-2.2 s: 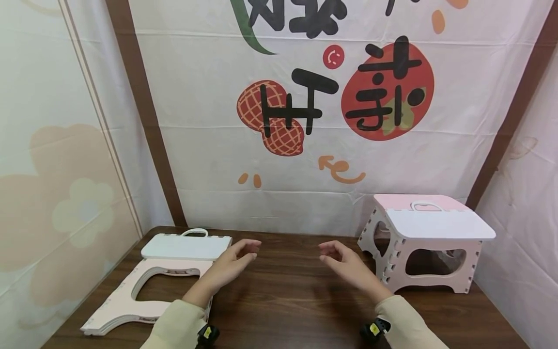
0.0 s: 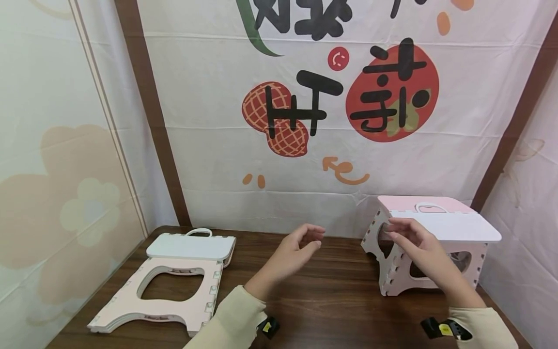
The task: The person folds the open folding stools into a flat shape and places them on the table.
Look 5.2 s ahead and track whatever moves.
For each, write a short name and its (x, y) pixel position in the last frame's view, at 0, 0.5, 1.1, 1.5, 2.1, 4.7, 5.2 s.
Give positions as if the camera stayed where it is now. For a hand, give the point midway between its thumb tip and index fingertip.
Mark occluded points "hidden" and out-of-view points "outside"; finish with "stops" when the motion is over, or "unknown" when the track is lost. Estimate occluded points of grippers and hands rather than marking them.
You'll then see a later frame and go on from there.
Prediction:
left hand: (311, 236) (331, 235) (353, 233) (366, 234) (376, 234) (393, 233) (392, 233)
right hand: (379, 227) (406, 227) (431, 231) (442, 233) (453, 232) unknown

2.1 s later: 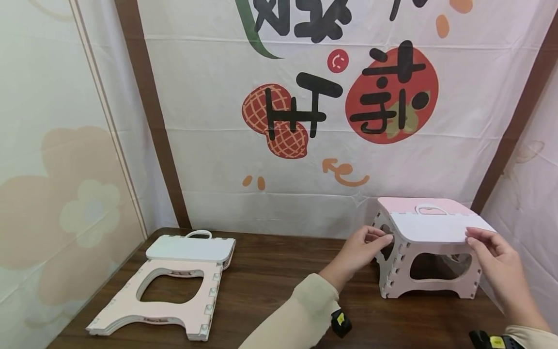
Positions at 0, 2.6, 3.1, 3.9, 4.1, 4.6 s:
left hand: (376, 236) (393, 235) (392, 235) (387, 236) (386, 235) (378, 235)

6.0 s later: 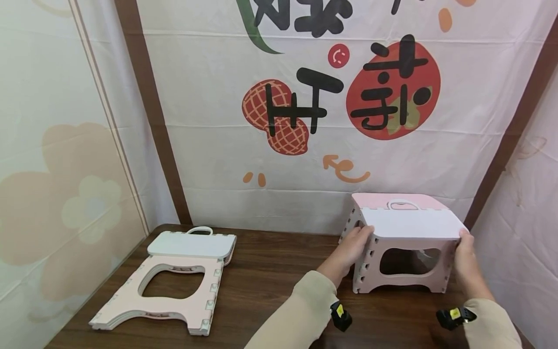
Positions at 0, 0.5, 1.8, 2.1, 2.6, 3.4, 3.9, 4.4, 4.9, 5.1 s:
pink and white folding stool: (404, 238) (399, 238) (388, 238) (385, 238) (376, 238) (368, 238) (364, 238) (359, 238) (355, 237) (352, 237)
left hand: (360, 228) (355, 227) (342, 228) (339, 228) (329, 225) (320, 226) (316, 226) (311, 225) (307, 227) (304, 227)
right hand: (450, 227) (444, 225) (432, 226) (429, 226) (415, 224) (408, 224) (404, 225) (400, 224) (395, 224) (391, 223)

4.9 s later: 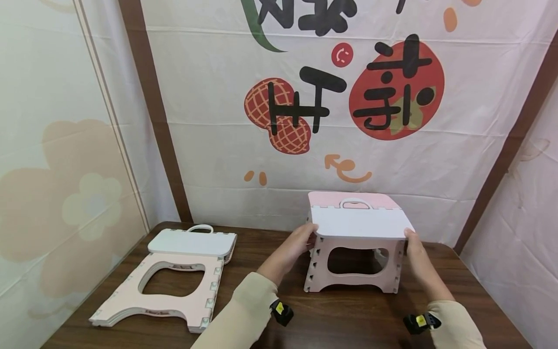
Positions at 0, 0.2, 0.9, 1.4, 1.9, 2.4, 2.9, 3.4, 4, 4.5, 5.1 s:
pink and white folding stool: (357, 238) (354, 238) (345, 238) (339, 237) (334, 237) (328, 237) (322, 237) (316, 237) (312, 237) (309, 237) (307, 237)
left hand: (308, 227) (305, 227) (295, 226) (289, 226) (284, 228) (278, 225) (271, 225) (264, 224) (260, 224) (258, 224) (254, 223)
right hand: (396, 224) (393, 224) (382, 223) (375, 222) (370, 222) (365, 223) (359, 223) (352, 223) (347, 224) (344, 224) (341, 224)

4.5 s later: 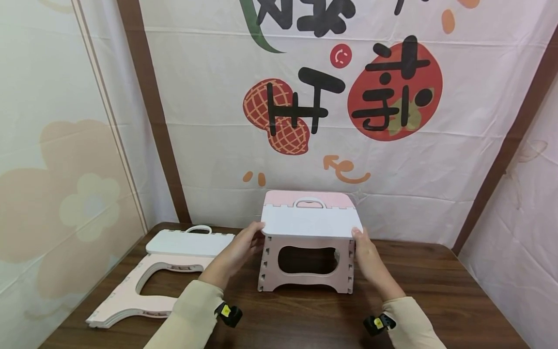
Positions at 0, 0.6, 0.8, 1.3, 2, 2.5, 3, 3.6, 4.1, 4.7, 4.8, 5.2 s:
left hand: (256, 225) (252, 223) (252, 224) (252, 224) (251, 225) (248, 231) (250, 238) (255, 248) (256, 252) (256, 258) stops
right hand: (343, 225) (339, 225) (339, 225) (339, 225) (341, 229) (335, 244) (334, 250) (332, 256) (331, 258) (329, 261) stops

